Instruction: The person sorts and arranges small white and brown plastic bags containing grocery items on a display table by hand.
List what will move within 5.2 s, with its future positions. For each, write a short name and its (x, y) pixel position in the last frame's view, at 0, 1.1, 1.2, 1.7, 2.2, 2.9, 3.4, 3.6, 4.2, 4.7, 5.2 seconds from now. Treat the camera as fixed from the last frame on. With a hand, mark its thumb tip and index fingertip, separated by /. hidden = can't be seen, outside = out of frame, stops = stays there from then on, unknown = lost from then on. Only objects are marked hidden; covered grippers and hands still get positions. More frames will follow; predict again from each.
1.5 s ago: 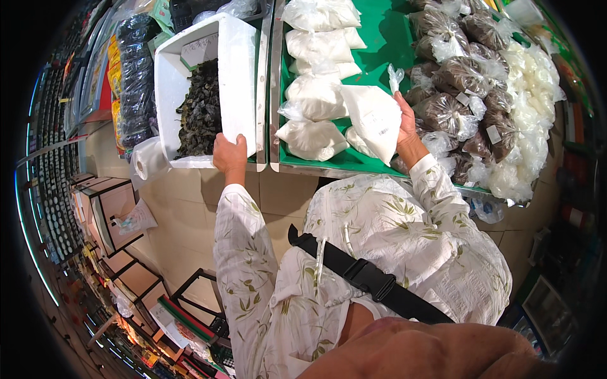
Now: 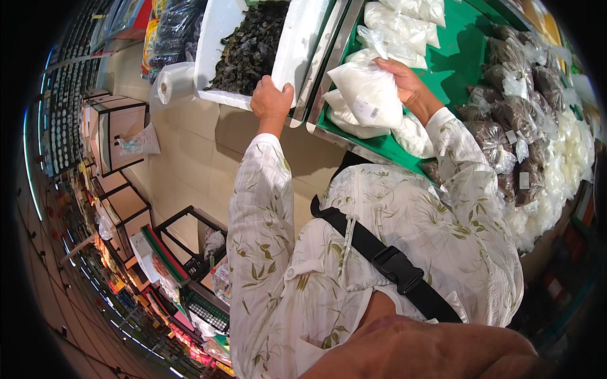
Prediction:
white bag of granules: (414, 136) (408, 135) (405, 134) (407, 132) (406, 132) (436, 115) (432, 108) (434, 119) (411, 111) (417, 120) (421, 115)
right hand: (380, 60)/(369, 61) (413, 133)/(423, 120) (410, 136)/(418, 123) (420, 139)/(421, 135) (416, 135)/(419, 127) (455, 108)/(443, 98) (454, 102)/(446, 95) (444, 102)/(446, 102) (423, 107)/(421, 101) (419, 110)/(419, 109) (440, 96)/(433, 100)

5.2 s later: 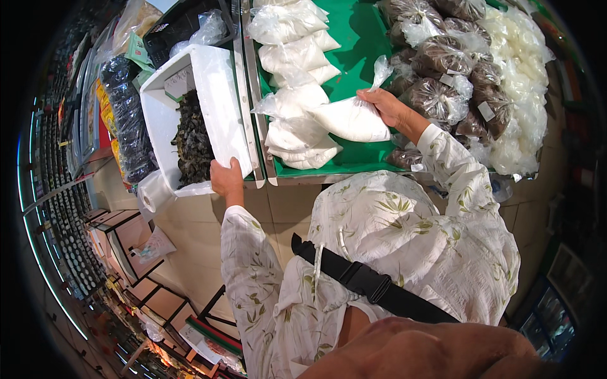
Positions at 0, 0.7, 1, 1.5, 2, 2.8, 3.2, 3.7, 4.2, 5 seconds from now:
white bag of granules: (352, 119) (349, 119) (348, 118) (299, 98) (294, 101) stops
white bag of granules: (287, 24) (287, 24) (287, 24) (287, 24) (287, 24) (287, 24) (287, 24) (280, 25) (278, 10) (291, 16)
right hand: (359, 92)/(355, 99) (357, 92)/(352, 98) (356, 91)/(351, 97) (296, 73)/(298, 83) (284, 97)/(284, 84) (300, 120)/(289, 94) (296, 80)/(294, 65) (283, 19)/(282, 16) outside (281, 67)/(273, 47)

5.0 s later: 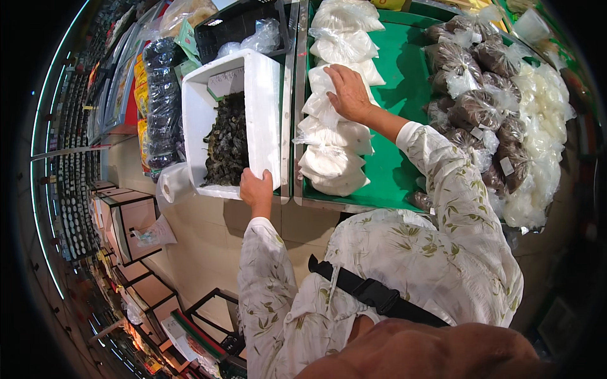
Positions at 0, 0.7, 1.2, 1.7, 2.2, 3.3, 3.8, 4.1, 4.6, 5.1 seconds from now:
brown bag of granules: (512, 163) (512, 163) (512, 163) (512, 163) (512, 163) (512, 163) (512, 163) (505, 152) (504, 150) (513, 176)
left hand: (264, 172)/(252, 175) (264, 170)/(249, 173) (261, 169)/(247, 170) (263, 168)/(250, 166) (262, 166)/(250, 164) (257, 168)/(241, 159) (358, 186)/(353, 166) (361, 201)/(359, 184) (356, 224)/(352, 215) (361, 214)/(360, 208)
right hand: (329, 93)/(326, 72) (338, 126)/(331, 104) (415, 191)/(418, 183) (447, 201)/(451, 189) (438, 203)/(455, 193) (432, 210)/(447, 192) (511, 182)/(516, 177) (512, 154)/(518, 150) (514, 149)/(517, 141) (520, 158)/(518, 152)

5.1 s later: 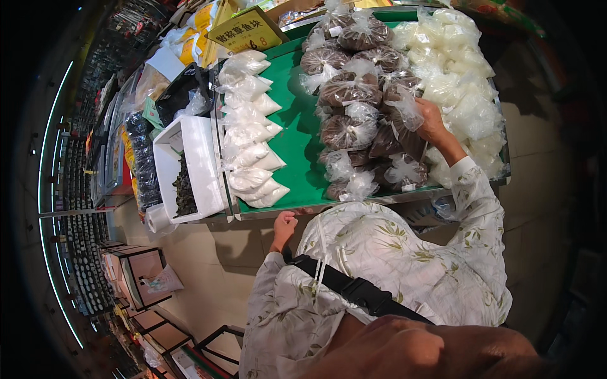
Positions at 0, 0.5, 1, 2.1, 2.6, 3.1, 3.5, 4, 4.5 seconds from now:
brown bag of granules: (406, 133) (391, 149) (279, 97) (255, 76) (258, 69) (262, 67) (242, 60) (218, 66) (208, 72)
left hand: (295, 219)/(293, 214) (294, 208)/(294, 203) (287, 204)/(287, 200) (293, 202)/(289, 202) (293, 204)/(290, 204) (293, 206)/(290, 198) (292, 206)/(290, 201) (296, 209)/(294, 206) (293, 205)/(290, 202)
right hand: (411, 112)/(406, 107) (395, 123)/(396, 123) (323, 50)/(325, 65) (274, 48)/(286, 56) (276, 41)/(280, 49) (276, 43)/(281, 53) (275, 32)/(274, 41) (271, 42)/(273, 29) (252, 69)/(260, 59)

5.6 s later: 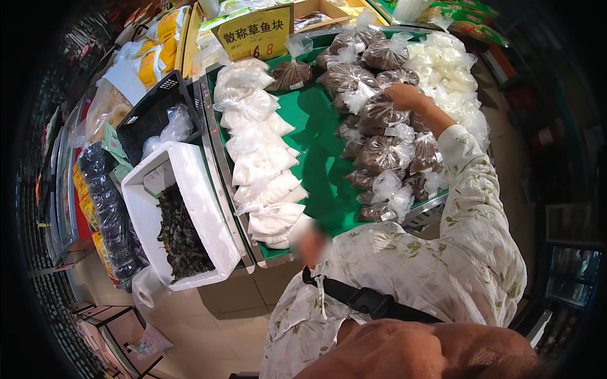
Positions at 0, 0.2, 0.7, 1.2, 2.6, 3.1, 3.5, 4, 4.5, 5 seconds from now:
brown bag of granules: (381, 112) (355, 106) (363, 92) (281, 98) (289, 108) (291, 106) (295, 102) stops
brown bag of granules: (347, 82) (347, 82) (347, 82) (347, 82) (347, 82) (347, 82) (347, 82) (338, 74) (341, 76) (310, 111)
left hand: (319, 237)/(316, 233) (314, 239)/(312, 236) (205, 213)/(184, 214) (199, 210)/(185, 215) (202, 215)/(188, 218) stops
right hand: (393, 101)/(389, 97) (388, 101)/(382, 97) (378, 76)/(375, 74) (297, 84)/(292, 85) (297, 96)/(298, 96) (299, 98)/(299, 98) (291, 106)/(294, 97) (339, 80)/(339, 73) (355, 77)/(352, 75) (325, 101)/(320, 101)

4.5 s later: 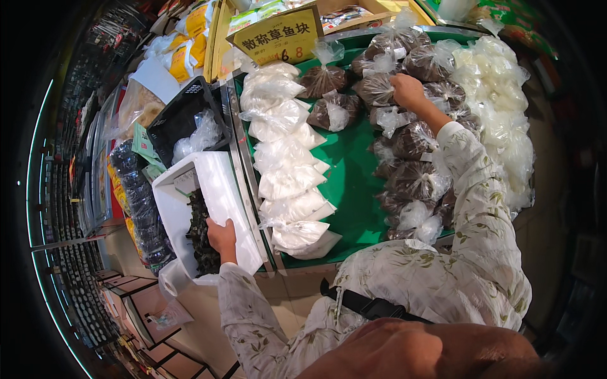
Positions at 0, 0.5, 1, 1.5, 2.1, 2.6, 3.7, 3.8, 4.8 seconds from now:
brown bag of granules: (378, 90) (338, 137) (335, 147) (338, 155) (336, 144) stops
brown bag of granules: (429, 62) (429, 62) (429, 62) (429, 62) (429, 62) (434, 61) (348, 167) (347, 171) (339, 175)
right hand: (396, 87)/(393, 84) (359, 117)/(355, 117) (349, 129)/(346, 126) (353, 159)/(347, 146) (345, 141)/(345, 131) (404, 62)/(401, 54) (364, 158)/(358, 150) (363, 160)/(355, 154) (350, 170)/(347, 170)

